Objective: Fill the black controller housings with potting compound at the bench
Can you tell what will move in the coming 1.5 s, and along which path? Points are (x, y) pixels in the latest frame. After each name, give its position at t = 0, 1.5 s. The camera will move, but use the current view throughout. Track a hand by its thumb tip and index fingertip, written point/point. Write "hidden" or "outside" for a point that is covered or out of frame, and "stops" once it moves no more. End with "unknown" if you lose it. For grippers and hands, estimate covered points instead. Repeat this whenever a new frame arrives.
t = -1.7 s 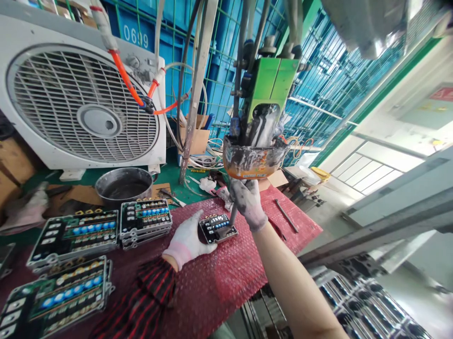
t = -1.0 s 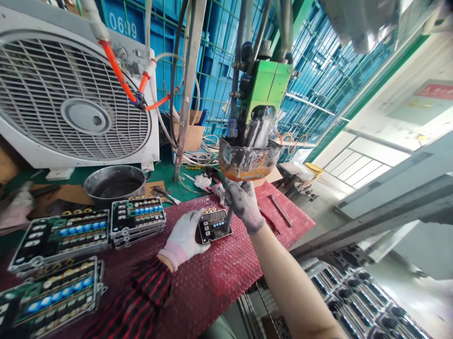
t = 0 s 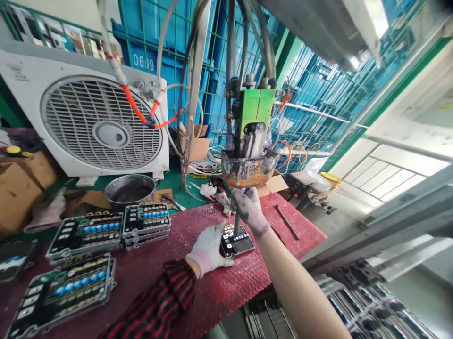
green potting dispenser head with nozzle: (251, 146) (228, 146)
small black controller housing: (237, 242) (256, 236)
small black controller housing: (147, 218) (221, 235)
left hand: (231, 267)/(224, 223) (209, 251)/(207, 227)
right hand: (227, 184)/(238, 197) (202, 186)/(211, 191)

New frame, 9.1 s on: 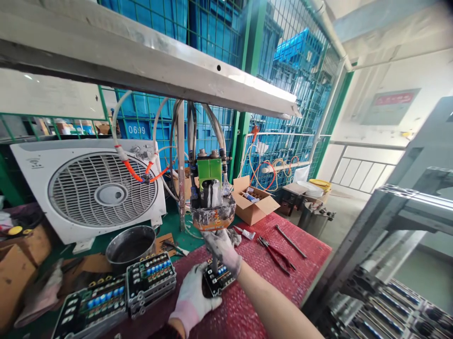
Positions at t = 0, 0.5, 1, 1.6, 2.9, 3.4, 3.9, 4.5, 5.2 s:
green potting dispenser head with nozzle: hidden (214, 192) (220, 187) (223, 186) (223, 185) (221, 187) (227, 183) stops
left hand: (214, 302)/(208, 265) (217, 302)/(207, 262) (219, 288)/(212, 260) (220, 287)/(213, 263) (221, 289)/(217, 266) (220, 292)/(214, 263) (222, 301)/(218, 268) stops

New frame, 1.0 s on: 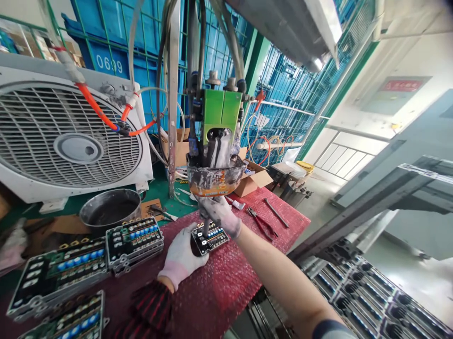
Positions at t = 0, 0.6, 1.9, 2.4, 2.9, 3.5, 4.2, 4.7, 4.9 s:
green potting dispenser head with nozzle: (217, 151) (221, 148) (222, 147) (219, 150) (229, 144) stops
left hand: (205, 251)/(199, 227) (205, 250)/(200, 229) (207, 252)/(204, 232) (205, 255)/(201, 229) (207, 261)/(204, 234) stops
right hand: (194, 200)/(201, 201) (198, 198)/(203, 206) (197, 199)/(201, 212) (194, 203)/(197, 211) (197, 190)/(209, 210) (193, 193)/(207, 204) (195, 194)/(207, 206) stops

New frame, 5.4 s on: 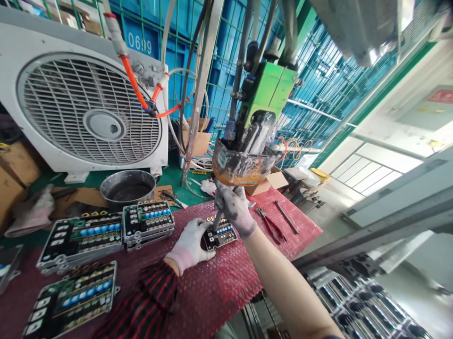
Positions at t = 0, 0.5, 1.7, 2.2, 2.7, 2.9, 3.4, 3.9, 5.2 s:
green potting dispenser head with nozzle: (256, 135) (248, 139) (246, 139) (245, 140) (248, 140) (252, 137) (261, 129) (260, 128) (262, 139)
left hand: (212, 253)/(212, 227) (210, 251)/(207, 221) (211, 251)/(206, 219) (211, 251)/(206, 218) (211, 252)/(205, 218) (211, 251)/(205, 218) (217, 248)/(204, 215) (217, 247)/(203, 214) (212, 250)/(209, 216)
right hand: (217, 181)/(224, 191) (212, 182)/(221, 184) (217, 182)/(228, 184) (221, 183)/(230, 181) (219, 181)/(229, 182) (219, 180)/(228, 184) (222, 174)/(233, 188) (222, 174)/(236, 188) (226, 184)/(234, 196)

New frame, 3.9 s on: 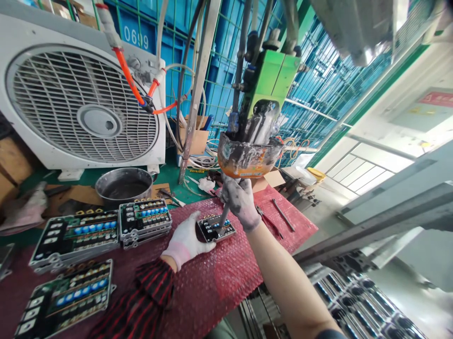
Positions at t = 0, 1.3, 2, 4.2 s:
green potting dispenser head with nozzle: (258, 126) (260, 137) (261, 127) (237, 139)
small black controller housing: (217, 228) (219, 229) (221, 235) (271, 230)
small black controller housing: (145, 216) (145, 216) (145, 216) (224, 229)
left hand: (214, 245)/(201, 212) (209, 248)/(206, 214) (213, 255)/(208, 219) (211, 247)/(207, 221)
right hand: (220, 172)/(233, 185) (224, 182)/(232, 194) (228, 174)/(238, 190) (224, 189)/(220, 188)

